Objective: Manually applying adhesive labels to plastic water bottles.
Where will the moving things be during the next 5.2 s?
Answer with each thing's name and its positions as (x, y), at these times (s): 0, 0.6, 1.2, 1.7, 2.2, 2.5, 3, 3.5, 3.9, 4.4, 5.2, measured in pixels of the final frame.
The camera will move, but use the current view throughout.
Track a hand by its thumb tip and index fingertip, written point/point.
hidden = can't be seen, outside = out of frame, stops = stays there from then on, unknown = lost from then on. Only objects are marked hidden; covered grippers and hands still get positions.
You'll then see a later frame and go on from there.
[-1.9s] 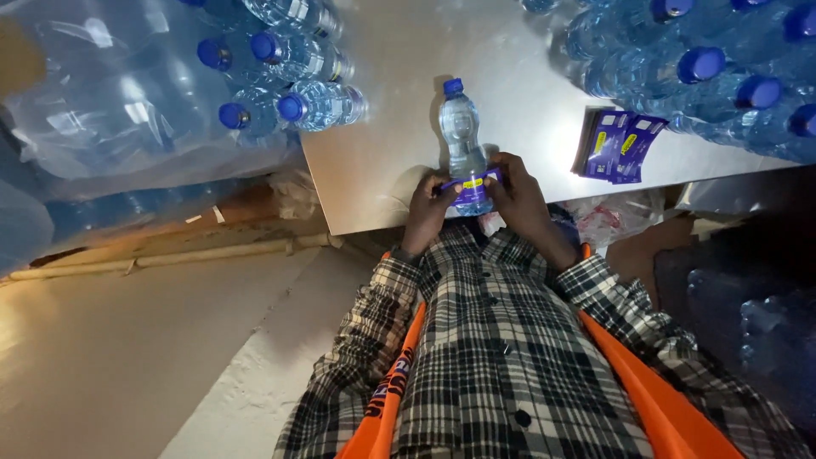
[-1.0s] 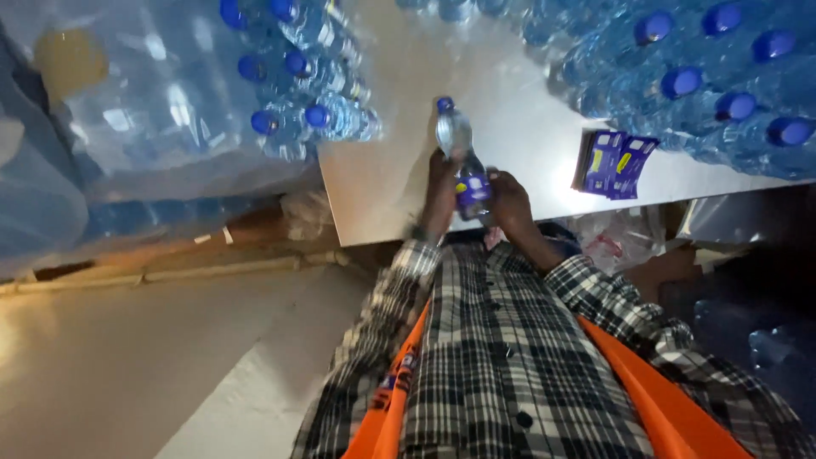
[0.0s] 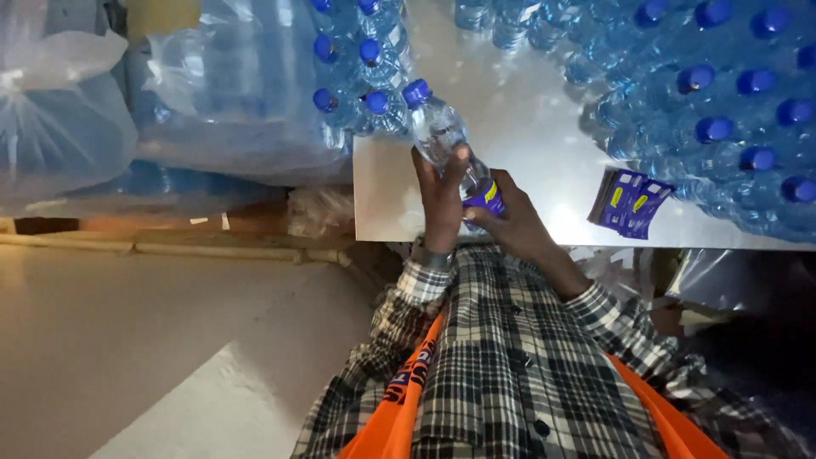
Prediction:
clear water bottle with blue cap: (450, 150) (353, 150) (365, 148) stops
purple adhesive label: hidden hidden (642, 195) (666, 207) (588, 255) (578, 230) (583, 230) (532, 172) (566, 196) (485, 168) (510, 164)
left hand: (468, 146)/(432, 120) (368, 150)/(319, 144) (347, 180)/(301, 177) (343, 184)/(304, 174) (588, 231)/(601, 229) (570, 214)/(573, 214) (572, 212)/(576, 213) (515, 158)/(530, 144) (556, 193)/(569, 186) (468, 172)/(457, 157) (502, 159)/(505, 154)
right hand: (461, 213)/(475, 180) (583, 219)/(596, 204) (640, 203)/(655, 207) (678, 217)/(691, 208) (588, 238)/(571, 229) (610, 233)/(610, 231) (563, 235)/(615, 199) (562, 252)/(579, 229) (585, 200)/(574, 195) (529, 198)/(539, 181) (516, 169)/(522, 153)

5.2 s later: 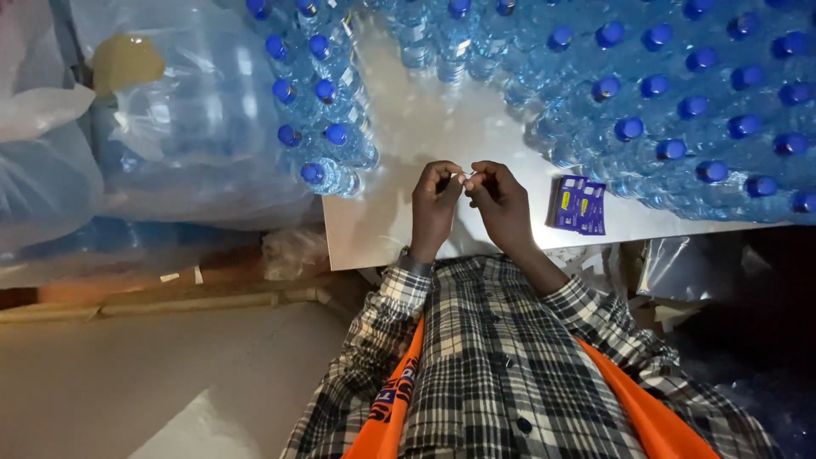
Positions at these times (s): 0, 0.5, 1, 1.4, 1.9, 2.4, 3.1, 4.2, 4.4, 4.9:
clear water bottle with blue cap: (454, 45) (454, 45) (454, 45) (454, 45) (454, 45) (454, 45) (456, 68) (468, 182) stops
purple adhesive label: (465, 177) (471, 183) (481, 187) (435, 180) (497, 189) (499, 193) (530, 229) (467, 227) stops
left hand: (458, 173)/(460, 169) (463, 183)/(463, 173) (471, 185)/(473, 176) (421, 170)/(411, 159) (497, 208)/(472, 174) (499, 178)/(501, 170) (477, 81)/(456, 73) (461, 211)/(454, 224) stops
right hand: (471, 181)/(475, 167) (489, 184)/(485, 177) (491, 190)/(489, 180) (501, 227)/(500, 219) (512, 196)/(515, 184) (503, 198)/(533, 162) (539, 207)/(541, 207) (490, 221)/(493, 227) (491, 221)/(493, 227) (491, 209)/(482, 210)

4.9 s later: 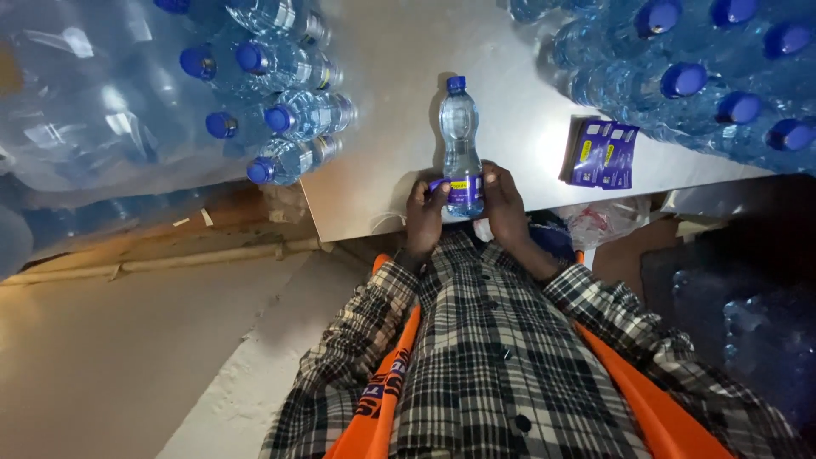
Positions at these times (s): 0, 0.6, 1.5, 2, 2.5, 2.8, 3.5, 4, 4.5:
clear water bottle with blue cap: (460, 145) (460, 147) (356, 205) (284, 116) (334, 177) (359, 115) (336, 156) stops
purple adhesive label: (459, 190) (464, 183) (393, 216) hidden hidden hidden hidden hidden hidden
purple adhesive label: hidden hidden hidden hidden hidden hidden (615, 146) (619, 139) (616, 199)
left hand: (451, 179)/(447, 184) (437, 134)/(449, 125) (384, 188)/(328, 161) (320, 119)/(264, 112) (359, 182)/(314, 162) (373, 126)/(328, 105) (355, 188)/(341, 192) (391, 179)/(377, 170) (532, 159)/(543, 139)
right hand: (492, 171)/(482, 165) (481, 154)/(465, 162) (485, 176)/(481, 161) (451, 176)/(460, 147) (524, 184)/(537, 156) (519, 190)/(530, 164) (599, 152)/(617, 159) (619, 151)/(631, 148) (625, 192)/(621, 176)

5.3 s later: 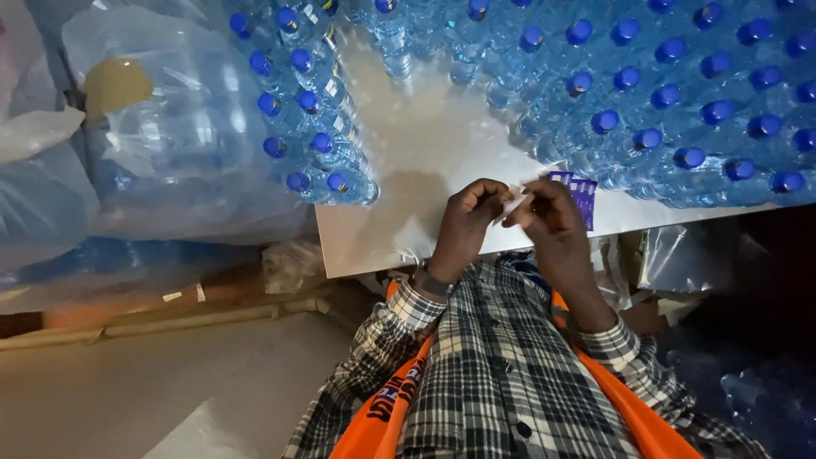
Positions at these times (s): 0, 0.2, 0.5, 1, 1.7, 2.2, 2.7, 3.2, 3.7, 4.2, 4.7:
clear water bottle with blue cap: (469, 46) (469, 46) (469, 46) (469, 46) (469, 46) (475, 134) (466, 181) (469, 181) (466, 183) (473, 163) (480, 157)
purple adhesive label: (515, 205) (517, 202) (473, 182) (499, 195) (592, 171) (510, 204) (466, 240) (464, 238) (461, 237) (469, 213) (480, 215)
left hand: (502, 195)/(510, 197) (493, 188)/(497, 188) (465, 175)/(466, 164) (500, 195)/(497, 182) (466, 133)/(443, 103) (488, 151)/(467, 141) (459, 229)/(446, 226) (454, 230)/(450, 229) (454, 225)/(452, 224) (470, 168)/(467, 173) (484, 164)/(475, 154)
right hand: (522, 212)/(523, 186) (529, 206)/(542, 181) (513, 258)/(525, 231) (506, 203)/(500, 201) (617, 214)/(600, 198) (520, 210)/(533, 186) (478, 237)/(477, 223) (478, 233)/(480, 220) (476, 220)/(469, 223) (478, 193)/(470, 203) (487, 201)/(469, 207)

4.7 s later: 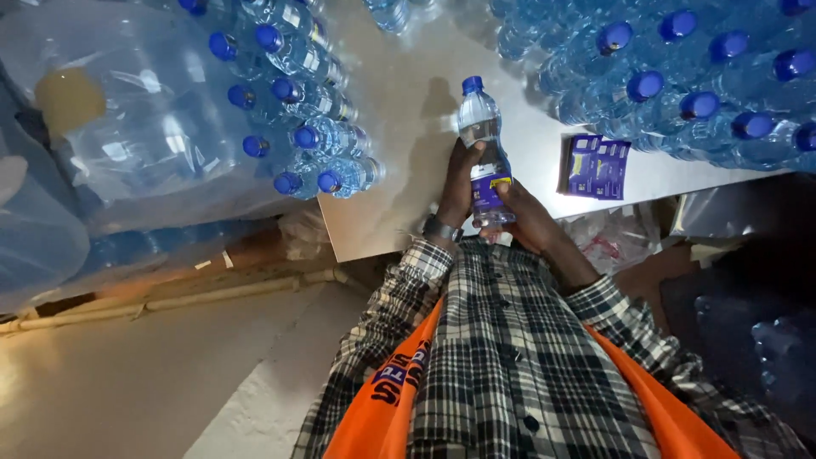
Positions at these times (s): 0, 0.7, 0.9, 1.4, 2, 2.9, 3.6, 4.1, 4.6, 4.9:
clear water bottle with blue cap: (485, 150) (425, 196) (365, 243) (310, 217) stops
purple adhesive label: (492, 193) (461, 234) (405, 237) hidden hidden hidden hidden hidden hidden hidden
purple adhesive label: hidden hidden hidden hidden (577, 157) (561, 223) (526, 207) (538, 212) (444, 165) (511, 200)
left hand: (494, 138)/(486, 120) (459, 197)/(418, 161) (394, 233)/(340, 232) (346, 211)/(305, 219) (422, 232)/(405, 224) (541, 193)/(564, 179) (525, 190)/(526, 196) (528, 204)/(531, 205) (421, 167)/(430, 166) (488, 190)/(487, 183)
right hand: (499, 178)/(480, 180) (459, 273)/(451, 231) (494, 242)/(488, 210) (598, 185)/(631, 175) (593, 166)/(595, 175) (568, 203)/(571, 197) (542, 202)/(539, 198) (513, 223)/(525, 180) (548, 201)/(554, 192) (520, 211)/(526, 176)

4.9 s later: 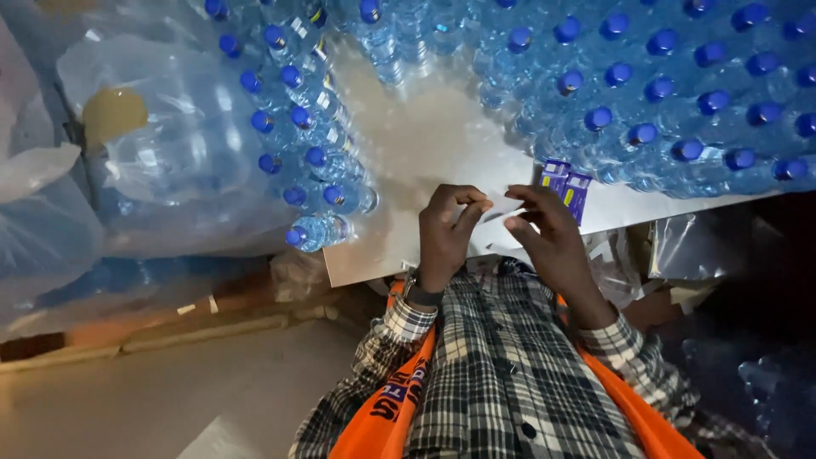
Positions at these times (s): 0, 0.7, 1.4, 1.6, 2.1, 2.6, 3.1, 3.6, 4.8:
clear water bottle with blue cap: (383, 46) (383, 46) (383, 46) (383, 46) (383, 46) (383, 46) (383, 46) (452, 148) (464, 163)
purple adhesive label: (500, 207) (494, 216) (499, 206) (509, 210) (546, 170) (518, 193) (536, 192) (480, 223) (460, 232)
left hand: (479, 196)/(479, 190) (464, 194)/(470, 197) (500, 204)/(495, 196) (488, 200)/(492, 198) (450, 229)/(449, 234) (505, 187)/(503, 181) (402, 49)/(351, 36) (470, 183)/(453, 194) (449, 217)/(447, 226)
right hand: (508, 217)/(512, 189) (503, 210)/(496, 207) (503, 210)/(502, 203) (499, 211)/(498, 204) (577, 185)/(570, 171) (528, 205)/(541, 169) (576, 199)/(574, 197) (498, 220)/(505, 215) (474, 221)/(474, 218)

